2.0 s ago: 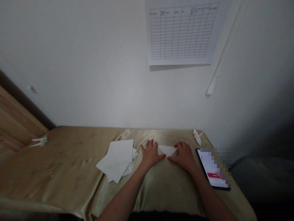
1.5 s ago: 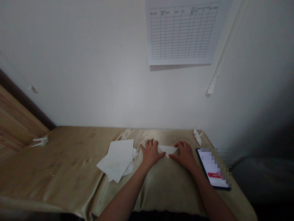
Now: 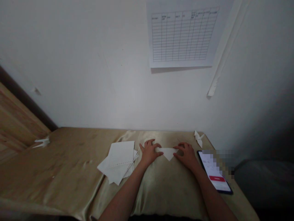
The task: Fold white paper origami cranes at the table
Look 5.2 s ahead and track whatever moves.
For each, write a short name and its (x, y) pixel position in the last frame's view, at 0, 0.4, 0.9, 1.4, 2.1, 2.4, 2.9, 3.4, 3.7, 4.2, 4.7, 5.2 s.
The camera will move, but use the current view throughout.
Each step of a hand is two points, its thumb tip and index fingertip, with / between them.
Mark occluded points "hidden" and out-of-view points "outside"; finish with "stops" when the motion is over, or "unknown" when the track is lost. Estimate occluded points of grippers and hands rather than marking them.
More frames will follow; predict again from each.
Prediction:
small folded white origami paper: (169, 153) (171, 147) (167, 147) (169, 149) (168, 149) (169, 149) (169, 152) stops
left hand: (162, 153)/(161, 148) (163, 153)/(161, 142) (165, 152)/(166, 144) (167, 153)/(167, 145) (169, 152)/(166, 144) (167, 153)/(166, 144) (163, 154)/(166, 146) (161, 156)/(167, 150) (160, 156)/(168, 151) (163, 159)/(170, 154) (169, 160)/(169, 150) (169, 160)/(168, 148)
right hand: (176, 153)/(174, 148) (178, 149)/(179, 149) (173, 152)/(174, 152) (173, 152)/(172, 150) (172, 150)/(172, 146) (173, 150)/(172, 144) (175, 151)/(172, 146) (176, 154)/(170, 151) (176, 154)/(170, 151) (177, 155)/(170, 154) (175, 156)/(171, 152) (175, 155)/(172, 151)

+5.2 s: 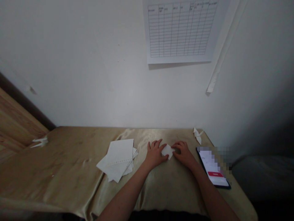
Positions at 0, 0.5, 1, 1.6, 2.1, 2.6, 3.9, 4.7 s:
left hand: (168, 157)/(168, 145) (166, 149)/(166, 144) (167, 150)/(166, 145) (168, 156)/(166, 144) (168, 156)/(165, 144) (169, 155)/(165, 144) (167, 155)/(166, 146) (163, 155)/(161, 150)
right hand: (174, 152)/(171, 148) (173, 150)/(169, 147) (174, 150)/(170, 147) (173, 151)/(168, 145) (173, 151)/(171, 146) (175, 151)/(176, 153) (171, 151)/(168, 144) (171, 151)/(168, 144)

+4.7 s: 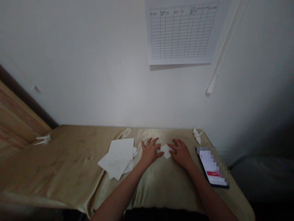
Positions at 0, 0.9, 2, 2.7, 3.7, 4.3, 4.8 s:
left hand: (163, 154)/(160, 150) (164, 153)/(165, 145) (164, 153)/(162, 148) (166, 155)/(167, 152) stops
right hand: (171, 151)/(168, 144) (170, 152)/(169, 145) (171, 152)/(173, 150) stops

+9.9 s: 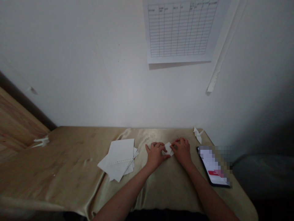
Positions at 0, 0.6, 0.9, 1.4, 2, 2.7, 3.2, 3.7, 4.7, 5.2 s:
left hand: (170, 157)/(167, 153) (170, 157)/(169, 152) (170, 156)/(169, 150) (170, 156)/(169, 147) stops
right hand: (172, 146)/(172, 146) (172, 145)/(172, 145) (172, 146)/(172, 145) (174, 145)/(173, 145) (174, 145)/(173, 144) (174, 144)/(174, 143) (174, 146)/(173, 144) (173, 148)/(173, 144) (170, 157)/(172, 144) (174, 147)/(172, 144)

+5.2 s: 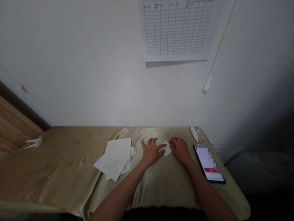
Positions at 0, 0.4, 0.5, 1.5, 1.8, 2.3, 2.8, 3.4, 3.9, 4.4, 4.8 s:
right hand: (171, 145)/(170, 143) (170, 148)/(170, 143) (170, 149)/(170, 143) (168, 151)/(170, 144) (171, 146)/(170, 144) (171, 143)/(171, 143) (170, 147)/(170, 144) (168, 154)/(171, 144) (166, 156)/(169, 145) (170, 154)/(166, 147) (170, 153)/(166, 150)

